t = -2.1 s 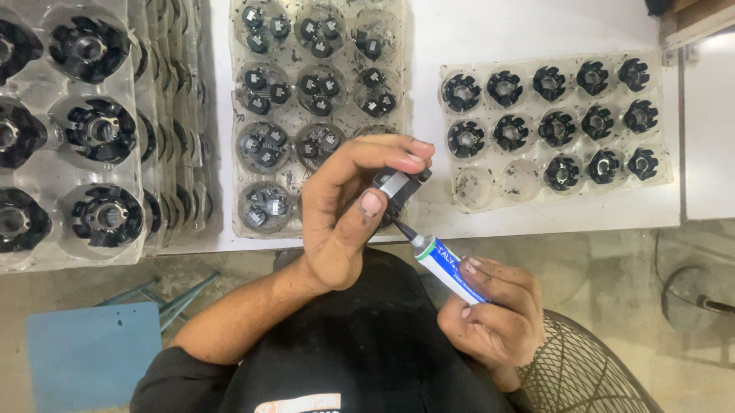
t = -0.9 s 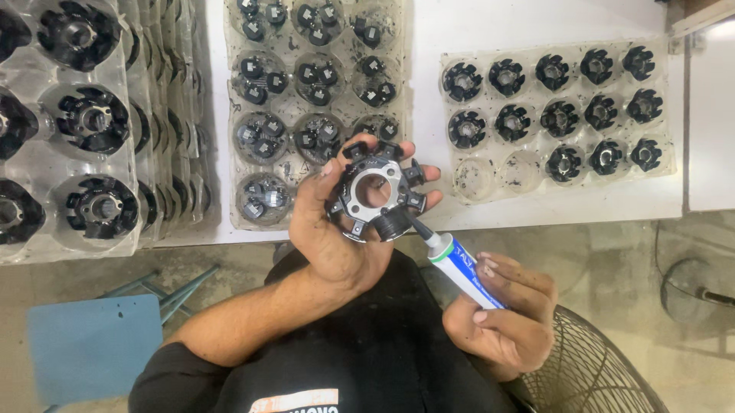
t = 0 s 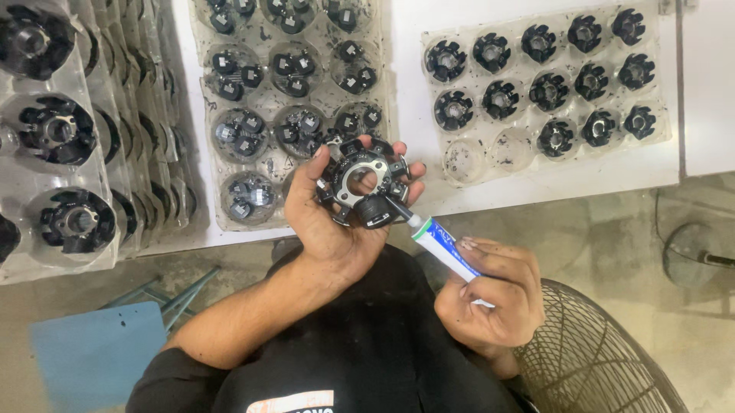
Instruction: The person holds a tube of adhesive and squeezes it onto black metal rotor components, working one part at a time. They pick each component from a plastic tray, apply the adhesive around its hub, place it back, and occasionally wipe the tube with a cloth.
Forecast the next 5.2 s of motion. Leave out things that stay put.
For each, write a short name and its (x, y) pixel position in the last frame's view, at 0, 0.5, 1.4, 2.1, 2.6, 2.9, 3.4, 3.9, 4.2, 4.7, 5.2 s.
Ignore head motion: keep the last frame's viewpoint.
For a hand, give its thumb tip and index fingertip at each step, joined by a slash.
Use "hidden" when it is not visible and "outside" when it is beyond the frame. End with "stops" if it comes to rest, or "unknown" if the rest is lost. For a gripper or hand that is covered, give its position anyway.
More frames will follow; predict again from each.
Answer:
blue and white adhesive tube: (444, 248) (540, 286) (488, 228) (458, 222) (440, 241) (438, 255) (432, 256) (431, 260) (446, 258) (436, 253) (436, 256)
black metal rotor: (363, 182) (445, 168) (459, 160) stops
black metal rotor: hidden (341, 155) (320, 151) (313, 181) (269, 205) (278, 227) (305, 214) (311, 212) (325, 205) (340, 203) (355, 204)
left hand: (315, 152)/(365, 143) (452, 140)/(449, 141) (309, 173)/(314, 155) (298, 201)/(301, 170) (273, 195)/(316, 133) (328, 229)/(359, 167) (340, 211)/(363, 169) (310, 191)/(348, 159) (287, 179)/(339, 140) (299, 172)/(346, 149) (311, 166)/(358, 152)
right hand: (466, 257)/(476, 279) (534, 290)/(556, 321) (483, 233)/(514, 254) (459, 233)/(490, 234) (449, 243)/(495, 257) (444, 284)/(490, 282) (449, 262)/(475, 287) (452, 263)/(474, 291) (452, 262)/(486, 287) (447, 254)/(468, 288) (449, 257)/(470, 289)

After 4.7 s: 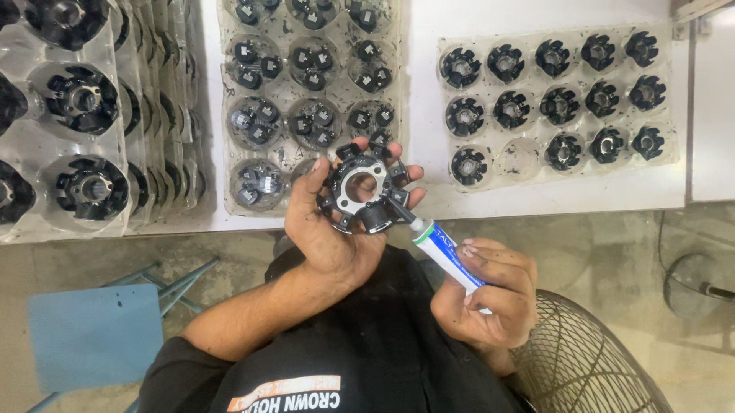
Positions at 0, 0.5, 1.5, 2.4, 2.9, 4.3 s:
blue and white adhesive tube: (444, 252) (454, 259) (551, 303) (372, 178) (377, 169) (373, 173)
black metal rotor: (469, 166) (469, 166) (469, 166) (469, 166) (469, 166) (429, 205)
black metal rotor: (362, 187) (375, 191) (513, 166) (524, 163) (524, 163) (481, 188)
clear plastic tray of rotors: (559, 104) (559, 104) (559, 104) (559, 104) (559, 104) (517, 131)
left hand: (316, 161)/(363, 143) (328, 157)/(374, 148) (518, 147)/(519, 142) (374, 230)/(379, 210) (388, 206)/(394, 186) (408, 151)/(396, 123)
right hand: (455, 255)/(475, 289) (457, 258)/(476, 291) (491, 317)/(522, 340) (366, 187)/(378, 176) (380, 192)/(386, 176) (610, 127)/(635, 123)

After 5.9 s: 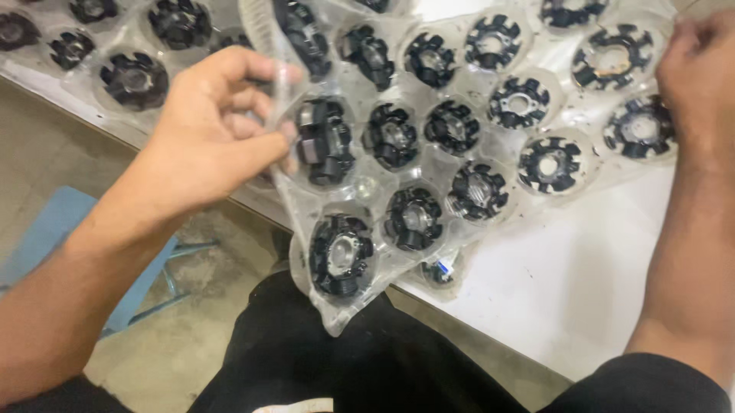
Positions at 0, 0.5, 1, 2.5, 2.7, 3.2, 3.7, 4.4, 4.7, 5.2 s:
blue and white adhesive tube: (443, 267) (443, 267) hidden (474, 267) (475, 264) (476, 254) (342, 254) (303, 277) (304, 270) (260, 274)
black metal rotor: (341, 255) (211, 178) (302, 181) (311, 161) (311, 161) (311, 161) (311, 161) (311, 161) (311, 161) hidden
black metal rotor: (413, 217) (259, 104) (341, 119) (346, 100) (346, 100) (346, 100) (346, 100) (346, 100) (346, 100) hidden
clear plastic tray of rotors: (452, 126) outside (292, 7) (305, 29) stops
left hand: (288, 135)/(294, 80) (119, 143)/(77, 103) (222, 195)/(204, 167) (84, 73)/(97, 80) (74, 85)/(89, 92) (25, 161)/(37, 160) (4, 133)/outside (63, 56)/(50, 43) (28, 50)/(17, 27) outside

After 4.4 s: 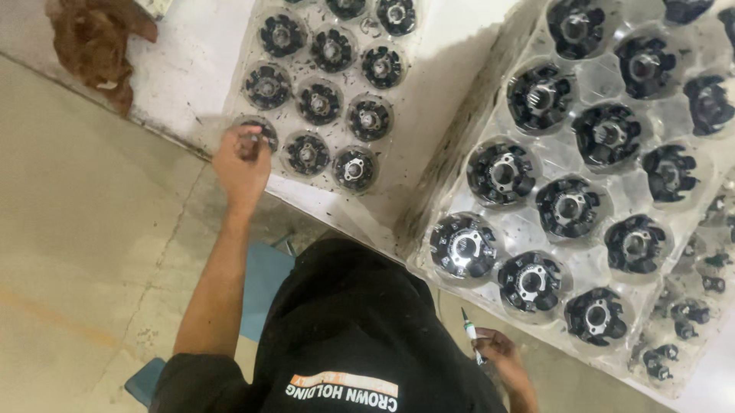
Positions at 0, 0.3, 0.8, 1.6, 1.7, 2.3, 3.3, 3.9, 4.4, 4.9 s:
blue and white adhesive tube: (472, 335) (465, 322) (412, 314) (342, 255) (336, 250) (287, 221) (217, 172) (229, 181) (252, 185) (264, 204)
stained orange cloth: (97, 44) (97, 44) (106, 28) (157, 83) (159, 85) (155, 116) (168, 141) (176, 150) (179, 179) (204, 194)
left hand: (264, 140)/(255, 131) (237, 139)/(231, 121) (104, 65)/(123, 55) unknown
right hand: (476, 339)/(473, 327) (468, 325)/(463, 315) (418, 320)/(414, 305) (352, 273)/(356, 248) (346, 269)/(350, 243) (304, 236)/(309, 214) (229, 178)/(233, 159) (237, 189)/(235, 168) (278, 183)/(284, 173) (267, 222)/(270, 206)

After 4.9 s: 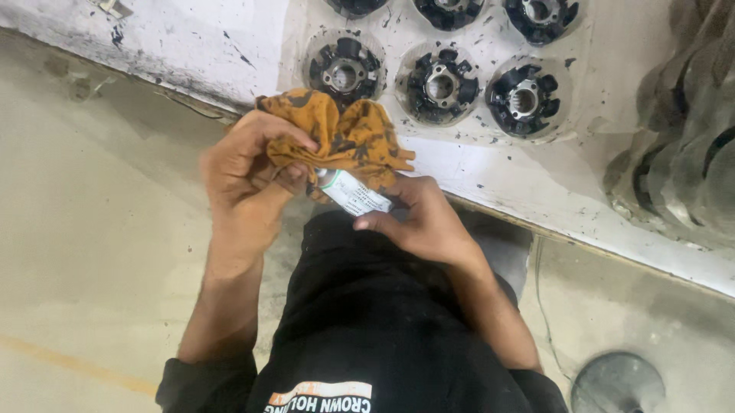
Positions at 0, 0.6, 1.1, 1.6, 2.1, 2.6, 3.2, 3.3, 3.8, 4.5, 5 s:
blue and white adhesive tube: (353, 193) (352, 198) (358, 205) (367, 207) (365, 214) (373, 213) (385, 212) (384, 211) (384, 212) (379, 219) (387, 233)
stained orange cloth: (333, 138) (335, 140) (337, 141) (344, 142) (352, 144) (352, 144) (354, 144) (353, 144) (357, 145) (378, 155) (392, 173)
left hand: (304, 164)/(302, 149) (312, 156)/(309, 140) (322, 164)/(324, 151) (330, 164)/(332, 150) (343, 167)/(345, 154) (352, 175)/(354, 160) (370, 173)/(369, 158) (369, 172)/(369, 156) (358, 167)/(359, 154) (356, 174)/(360, 169) (377, 199)/(380, 186)
right hand: (363, 219)/(362, 195) (376, 207)/(359, 220) (360, 231)/(359, 235) (392, 212)/(392, 229) (364, 243)/(363, 238) (368, 239)/(364, 238) (379, 231)/(370, 234) (383, 229)/(369, 230) (395, 227)/(376, 231) (389, 251)/(375, 241) (388, 255)/(375, 250)

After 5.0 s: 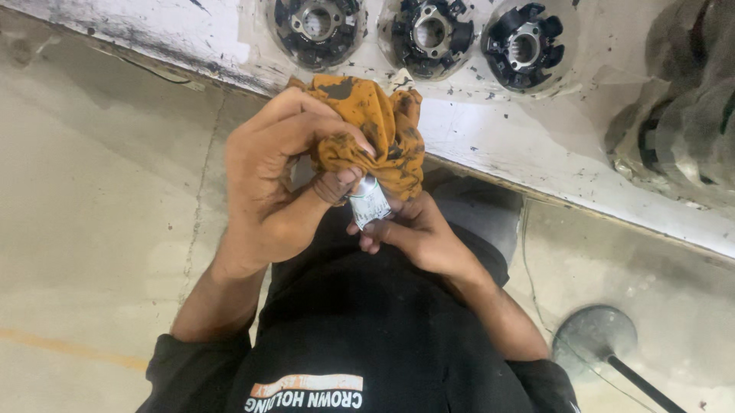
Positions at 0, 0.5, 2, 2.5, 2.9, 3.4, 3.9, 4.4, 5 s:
blue and white adhesive tube: (369, 202) (371, 205) (400, 206) (416, 243) (424, 209) (447, 214) (403, 241) (378, 233) (399, 201)
stained orange cloth: (367, 132) (383, 135) (427, 130) (443, 166) (453, 132) (472, 137) (433, 163) (397, 167) (388, 144)
left hand: (352, 163)/(355, 148) (365, 167)/(366, 150) (406, 133)/(413, 120) (418, 156)/(427, 150) (439, 158)/(446, 128) (461, 177)/(471, 142) (412, 164)/(419, 152) (359, 154)/(373, 137) (357, 191)/(351, 168)
right hand: (371, 226)/(357, 221) (378, 222)/(355, 229) (409, 241)/(426, 242) (394, 287)/(403, 285) (412, 239)/(416, 241) (432, 220)/(448, 234) (392, 265)/(376, 275) (364, 294)/(361, 270) (412, 233)/(410, 191)

